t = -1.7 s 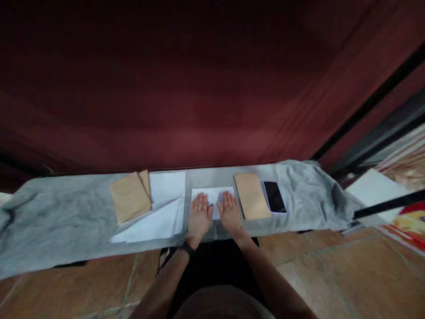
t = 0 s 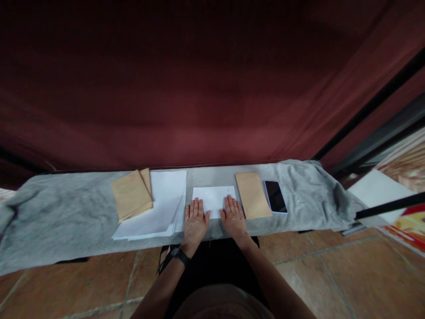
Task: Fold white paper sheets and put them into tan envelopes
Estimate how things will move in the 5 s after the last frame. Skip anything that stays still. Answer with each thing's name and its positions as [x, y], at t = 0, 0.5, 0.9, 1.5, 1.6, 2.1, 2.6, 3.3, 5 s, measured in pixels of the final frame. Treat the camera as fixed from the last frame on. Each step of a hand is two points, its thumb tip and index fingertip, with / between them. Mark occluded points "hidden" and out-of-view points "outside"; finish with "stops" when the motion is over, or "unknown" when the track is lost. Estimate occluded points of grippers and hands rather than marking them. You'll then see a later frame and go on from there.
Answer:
left hand: [208, 213]/[201, 201] [218, 213]/[218, 202] [219, 202]/[218, 192] [213, 197]/[211, 187] [211, 198]/[211, 188] [210, 197]/[211, 188] [208, 199]/[203, 189] [207, 206]/[199, 195] [201, 208]/[196, 198]
right hand: [222, 211]/[226, 198] [224, 212]/[226, 199] [223, 211]/[226, 199] [217, 203]/[219, 193] [214, 199]/[215, 191] [212, 196]/[213, 188] [218, 199]/[223, 188] [221, 205]/[227, 193] [221, 220]/[226, 205]

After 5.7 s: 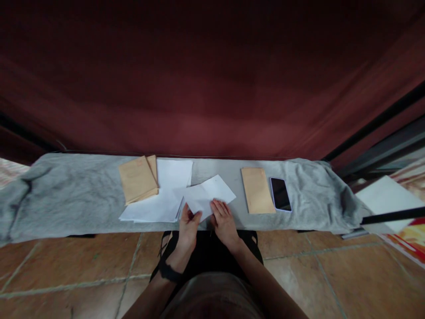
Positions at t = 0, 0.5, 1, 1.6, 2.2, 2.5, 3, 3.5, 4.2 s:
folded white paper sheet: [209, 197] [218, 196] [220, 200] stops
left hand: [201, 211]/[193, 201] [199, 208]/[196, 199] [204, 203]/[203, 204] [213, 206]/[216, 197] [216, 213]/[212, 198] [214, 212]/[208, 199] [217, 215]/[215, 200] [223, 209]/[224, 197] [219, 204]/[222, 192]
right hand: [215, 217]/[211, 203] [227, 214]/[221, 210] [233, 207]/[236, 197] [221, 212]/[220, 200] [224, 213]/[228, 200] [226, 214]/[232, 201] [227, 215]/[232, 201] [229, 214]/[232, 201] [222, 203]/[223, 193]

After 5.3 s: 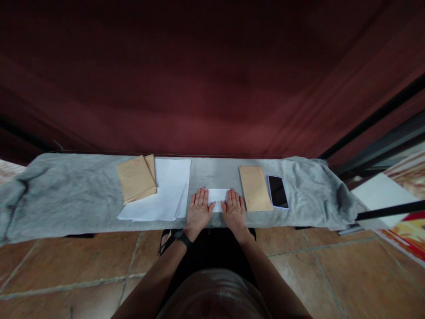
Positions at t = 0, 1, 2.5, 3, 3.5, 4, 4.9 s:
left hand: [213, 204]/[207, 191] [216, 218]/[222, 204] [215, 216]/[213, 202] [231, 210]/[229, 197] [222, 202]/[219, 190] [218, 202]/[214, 190] [215, 202]/[213, 190]
right hand: [223, 203]/[229, 192] [220, 216]/[220, 202] [227, 218]/[231, 204] [228, 219]/[230, 205] [227, 218]/[231, 204] [227, 215]/[231, 203] [218, 200]/[220, 190]

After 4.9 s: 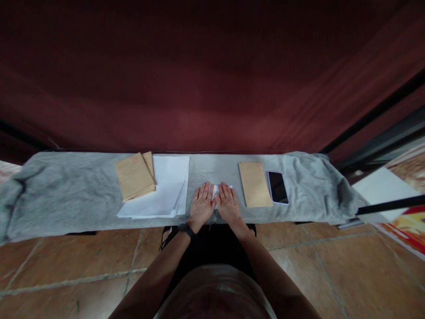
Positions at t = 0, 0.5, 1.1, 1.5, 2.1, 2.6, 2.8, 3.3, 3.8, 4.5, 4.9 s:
left hand: [214, 199]/[212, 187] [215, 199]/[210, 187] [212, 200]/[206, 188] [210, 201]/[205, 189] [223, 203]/[221, 191] [217, 199]/[212, 186] [215, 199]/[209, 187] [210, 194]/[205, 188] [210, 195]/[207, 191] [208, 200]/[203, 185] [202, 196]/[205, 183]
right hand: [217, 197]/[219, 186] [219, 199]/[222, 188] [221, 200]/[227, 188] [221, 201]/[228, 188] [225, 203]/[227, 189] [222, 201]/[228, 189] [223, 203]/[229, 191] [224, 205]/[229, 192] [214, 213]/[218, 194] [234, 196]/[235, 188] [219, 203]/[220, 191]

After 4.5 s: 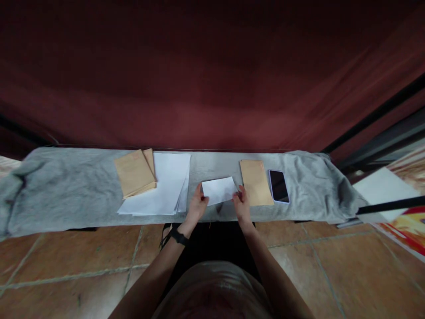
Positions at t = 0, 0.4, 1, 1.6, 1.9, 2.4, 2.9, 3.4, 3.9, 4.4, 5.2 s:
left hand: [209, 198]/[203, 183] [203, 194]/[206, 182] [219, 200]/[219, 189] [215, 201]/[209, 188] [214, 201]/[207, 188] [214, 201]/[207, 188] [217, 196]/[213, 186] [217, 194]/[215, 182] [215, 193]/[215, 181] [215, 192]/[214, 181] [214, 192]/[206, 180]
right hand: [235, 194]/[236, 186] [220, 201]/[221, 190] [223, 200]/[222, 188] [223, 201]/[230, 189] [224, 203]/[231, 191] [221, 197]/[223, 186] [221, 195]/[223, 184] [222, 194]/[223, 184] [220, 191]/[220, 181] [220, 190]/[221, 180] [223, 192]/[229, 181]

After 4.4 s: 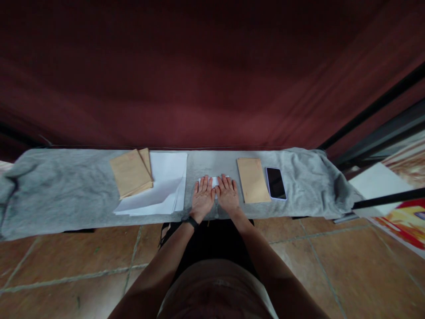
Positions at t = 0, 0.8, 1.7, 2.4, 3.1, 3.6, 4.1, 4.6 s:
left hand: [212, 190]/[211, 179] [211, 190]/[203, 179] [222, 193]/[221, 182] [214, 192]/[207, 180] [211, 195]/[203, 183] stops

